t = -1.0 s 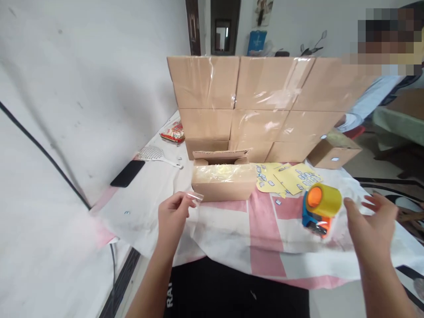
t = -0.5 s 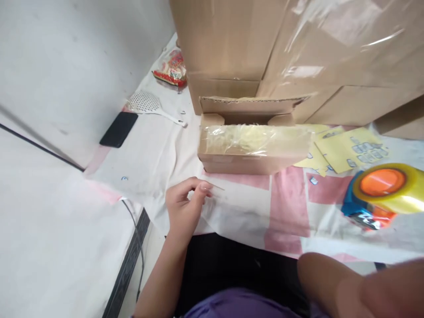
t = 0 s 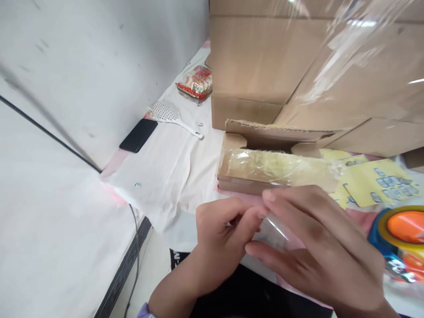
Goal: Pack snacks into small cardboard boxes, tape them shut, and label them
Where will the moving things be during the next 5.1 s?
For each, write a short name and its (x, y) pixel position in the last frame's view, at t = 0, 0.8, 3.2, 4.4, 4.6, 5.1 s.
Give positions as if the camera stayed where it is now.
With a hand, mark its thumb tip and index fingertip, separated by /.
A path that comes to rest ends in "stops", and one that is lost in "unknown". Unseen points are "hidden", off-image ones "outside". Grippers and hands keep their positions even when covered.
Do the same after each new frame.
small taped cardboard box: (275, 164) (275, 164) (274, 167) (266, 166) (262, 166) (258, 164)
strip of clear tape: (275, 227) (301, 199) (364, 171) hidden hidden hidden
left hand: (262, 205)/(264, 224) (283, 178)/(278, 184) (241, 146)/(260, 112) (277, 175)/(278, 168) (286, 173)/(286, 165) (282, 172)/(283, 161)
right hand: (262, 236)/(264, 210) (327, 195)/(323, 136) unknown

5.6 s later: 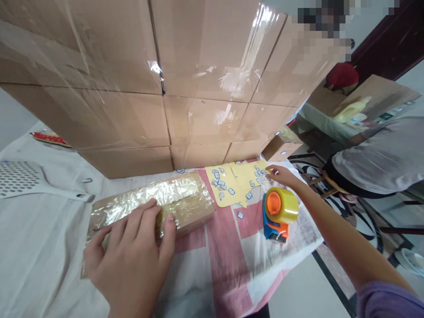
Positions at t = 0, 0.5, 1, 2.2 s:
right hand: (268, 174)/(267, 172) (273, 177)/(270, 174) (273, 180)/(270, 178) (234, 194)/(230, 192)

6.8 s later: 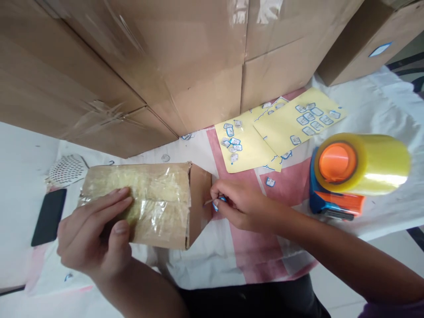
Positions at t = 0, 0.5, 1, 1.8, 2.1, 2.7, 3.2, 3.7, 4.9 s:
small blue-bordered label sticker: (218, 204) hidden hidden (225, 172) (212, 184) (208, 201) (209, 203) (204, 199) (204, 199)
right hand: (218, 201)/(219, 206) (255, 150)/(250, 155) (259, 149)/(261, 141) (226, 171)/(217, 166) (213, 185)/(211, 189) (210, 201)/(212, 195) (208, 201)/(212, 194) (226, 183)/(229, 183) outside

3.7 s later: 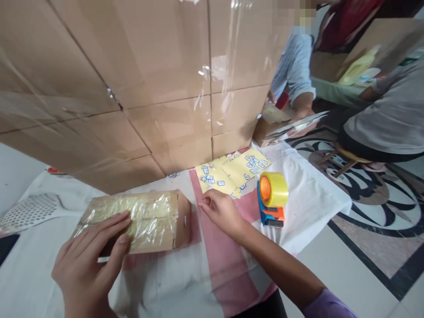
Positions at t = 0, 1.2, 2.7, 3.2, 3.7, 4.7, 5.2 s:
blue and orange tape dispenser with yellow roll: (272, 197) (272, 197) (272, 197) (299, 202) (298, 199) (238, 199) (238, 195)
stack of white snack packets: hidden (289, 162) (256, 227) (273, 229) stops
right hand: (202, 206)/(204, 205) (291, 170)/(293, 161) (275, 197)/(269, 195) (286, 190)/(294, 192) (298, 192)/(293, 184) (255, 192)/(240, 187) (261, 193)/(242, 195)

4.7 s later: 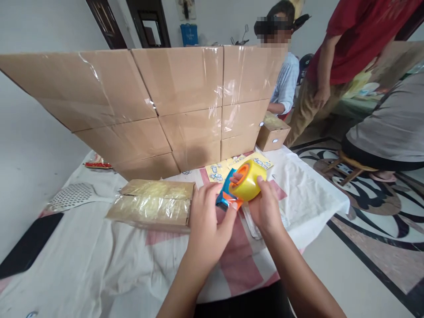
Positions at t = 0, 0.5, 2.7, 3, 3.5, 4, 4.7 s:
blue and orange tape dispenser with yellow roll: (242, 184) (243, 181) (302, 182) stops
strip of clear tape: hidden hidden (242, 241) (280, 247) (278, 225) (271, 234) (272, 231)
left hand: (235, 205)/(230, 188) (233, 202)/(240, 207) (240, 232)/(228, 210) (272, 250)/(274, 223) (270, 243)/(264, 227) (283, 264)/(268, 222) (266, 223)/(265, 231)
right hand: (255, 176)/(244, 174) (259, 174)/(245, 178) (309, 176)/(319, 174) (282, 257)/(273, 243) (310, 230)/(304, 237) (285, 239)/(277, 241) (287, 222)/(282, 216)

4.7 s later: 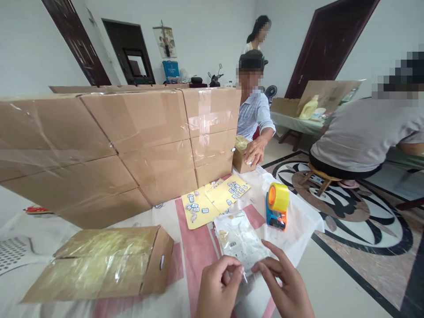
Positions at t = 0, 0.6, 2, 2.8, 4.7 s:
strip of clear tape: (248, 275) (253, 256) (266, 261) (251, 239) hidden
left hand: (241, 266)/(242, 274) (247, 252)/(249, 248) (281, 282)/(262, 234) (243, 241)/(247, 243) (241, 247)/(243, 249)
right hand: (260, 263)/(257, 252) (269, 255)/(269, 258) (277, 239)/(278, 246) (259, 235)/(260, 228) (232, 176)/(235, 186)

